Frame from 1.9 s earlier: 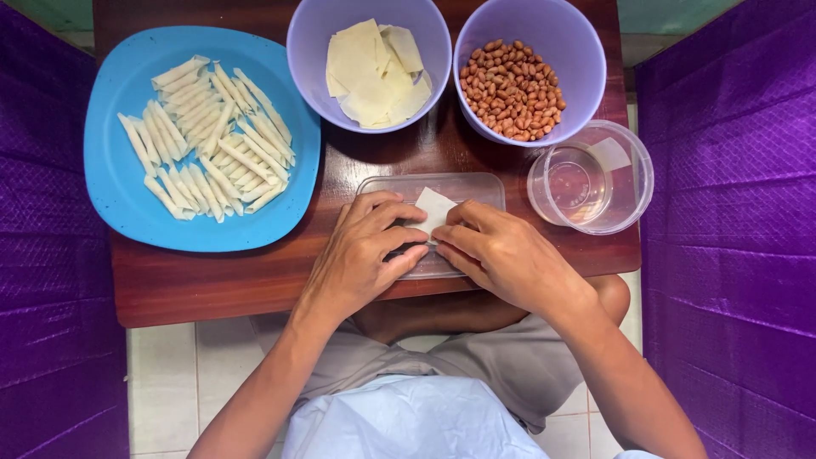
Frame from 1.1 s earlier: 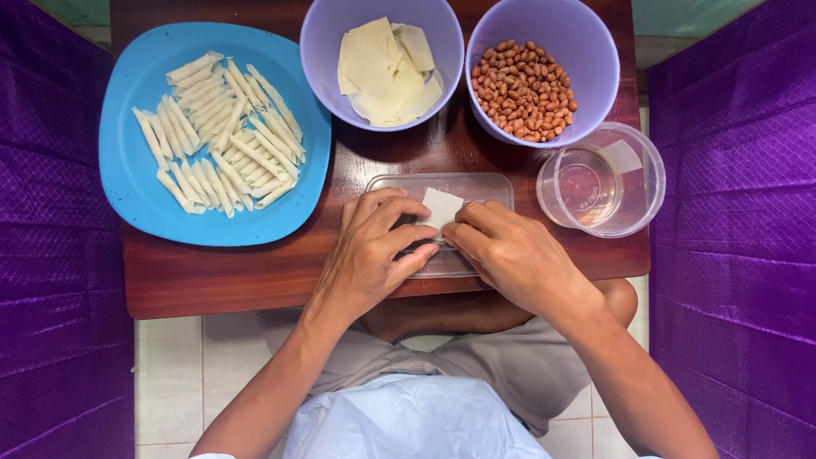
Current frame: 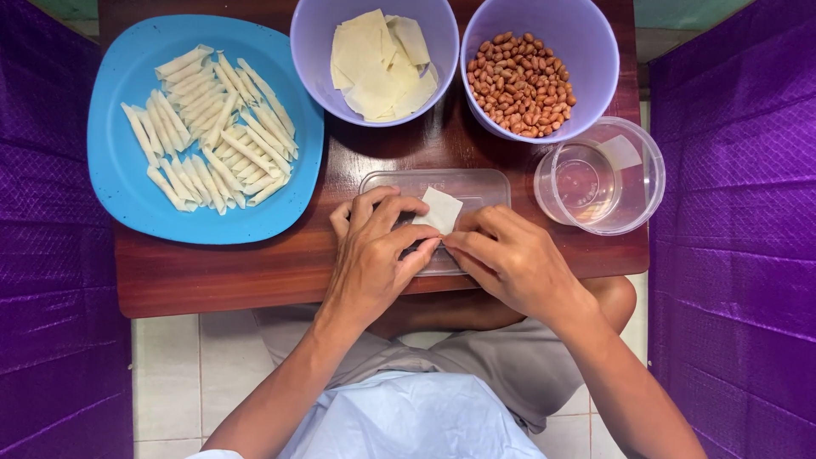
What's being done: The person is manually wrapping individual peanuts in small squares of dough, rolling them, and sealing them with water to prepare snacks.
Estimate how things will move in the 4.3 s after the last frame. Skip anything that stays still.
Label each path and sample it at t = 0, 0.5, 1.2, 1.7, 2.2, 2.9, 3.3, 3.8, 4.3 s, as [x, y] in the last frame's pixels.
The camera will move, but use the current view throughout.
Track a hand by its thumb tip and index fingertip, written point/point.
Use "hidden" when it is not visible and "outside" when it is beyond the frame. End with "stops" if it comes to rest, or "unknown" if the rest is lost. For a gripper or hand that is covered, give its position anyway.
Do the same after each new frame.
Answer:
right hand: [455, 246]/[451, 242] [449, 235]/[447, 233] [446, 235]/[444, 231] [446, 235]/[446, 235] [447, 236]/[450, 235] [446, 237]/[455, 242] [444, 233]/[446, 233] [443, 229]/[443, 229] [442, 226]/[438, 225]

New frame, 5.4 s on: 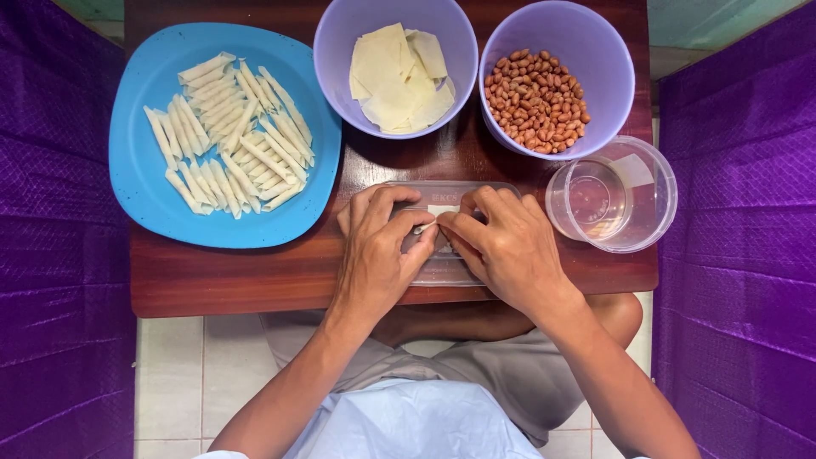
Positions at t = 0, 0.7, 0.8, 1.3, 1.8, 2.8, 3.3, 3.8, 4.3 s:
small white dough wrapper: [436, 219] [438, 216] [437, 221] [475, 231] [537, 245] [551, 247] stops
left hand: [435, 231]/[431, 223] [426, 245]/[431, 232] [443, 247]/[446, 229] [482, 242]/[484, 239] [543, 246]/[537, 249] [559, 251]/[552, 250] stops
right hand: [452, 230]/[446, 220] [446, 220]/[445, 215] [447, 227]/[444, 220] [493, 242]/[484, 237] [665, 231]/[620, 212] [654, 220]/[608, 219] [643, 265]/[594, 243] [664, 289]/[638, 265] [623, 287]/[622, 264]

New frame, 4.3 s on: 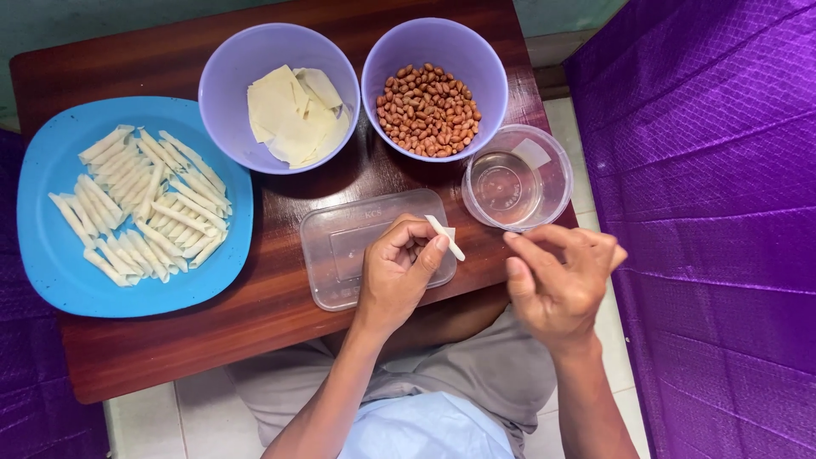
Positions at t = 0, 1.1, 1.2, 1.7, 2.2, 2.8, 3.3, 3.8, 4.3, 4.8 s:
small white dough wrapper: [445, 237] [447, 243] [447, 243] [446, 243] [409, 260] [164, 278] [58, 232] hidden hidden hidden
left hand: [449, 238]/[447, 241] [451, 242]/[450, 247] [451, 243]/[449, 248] [453, 247]/[450, 245] [417, 279]/[399, 272] [69, 300]/[77, 313] outside outside [177, 274]/[179, 265] [263, 244]/[274, 229]
right hand: [507, 259]/[505, 238] [485, 248]/[446, 235] [489, 242]/[447, 224] [488, 249]/[464, 222] [434, 275]/[442, 224] [171, 288]/[154, 235] [75, 240]/[27, 218] [154, 248]/[157, 251] [369, 229]/[362, 221] [362, 231]/[350, 229]

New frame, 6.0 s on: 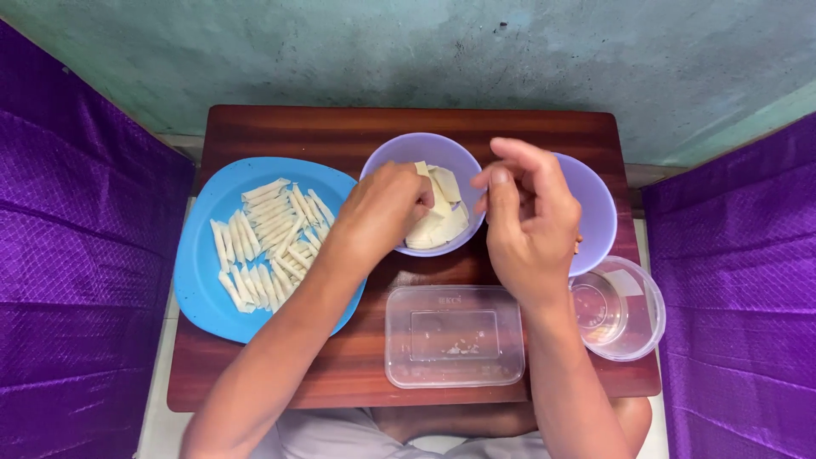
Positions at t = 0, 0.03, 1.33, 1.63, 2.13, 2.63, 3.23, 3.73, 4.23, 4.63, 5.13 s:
small white dough wrapper: [433, 198] [436, 197] [424, 182] [412, 190] [424, 189] [474, 278] [449, 310] [451, 315] [465, 324] stops
left hand: [419, 208]/[420, 207] [420, 211]/[422, 209] [403, 166]/[413, 146] [417, 181]/[418, 144] [422, 188]/[423, 149] [414, 223]/[419, 201] [438, 321]/[441, 307] [440, 320]/[438, 304] [439, 320]/[437, 305] [546, 214]/[574, 191] [538, 205]/[553, 192]
right hand: [502, 169]/[491, 144] [500, 164]/[489, 135] [448, 179]/[444, 153] [428, 194]/[440, 153] [445, 182]/[454, 145] [481, 274]/[483, 255] [461, 326]/[462, 317] [467, 328]/[466, 321] [469, 344]/[480, 338] [547, 248]/[545, 205] [567, 198]/[556, 189]

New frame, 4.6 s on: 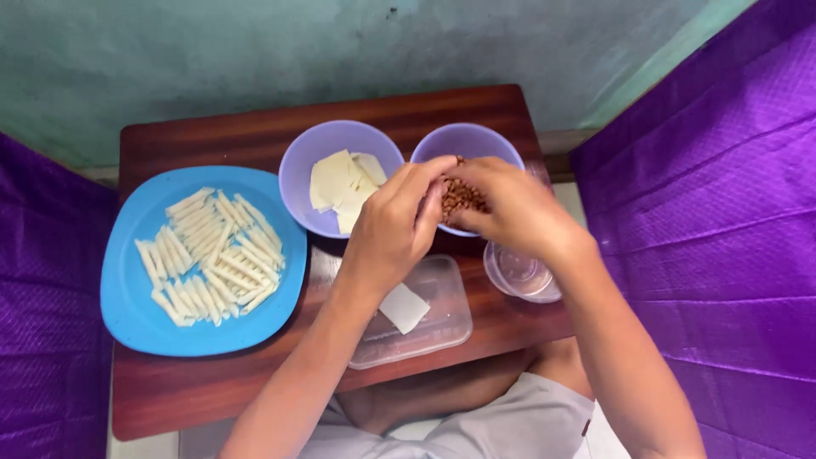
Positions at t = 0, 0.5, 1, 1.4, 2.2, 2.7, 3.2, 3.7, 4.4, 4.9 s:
small white dough wrapper: [403, 307] [403, 307] [403, 307] [403, 307] [403, 307] [409, 294] stops
reddish-brown peanut: hidden hidden hidden [463, 189] [464, 213] hidden hidden hidden hidden hidden
left hand: [437, 188]/[457, 161] [443, 181]/[455, 167] [443, 186]/[448, 177] [442, 190]/[448, 182] [435, 190]/[439, 182] [396, 311]/[403, 307] [394, 314]/[400, 310] stops
right hand: [460, 221]/[453, 180] [474, 170]/[464, 164] [488, 162]/[474, 147] [476, 188]/[475, 184] [475, 213]/[470, 215] [423, 311]/[416, 313] [410, 317]/[404, 313] stops

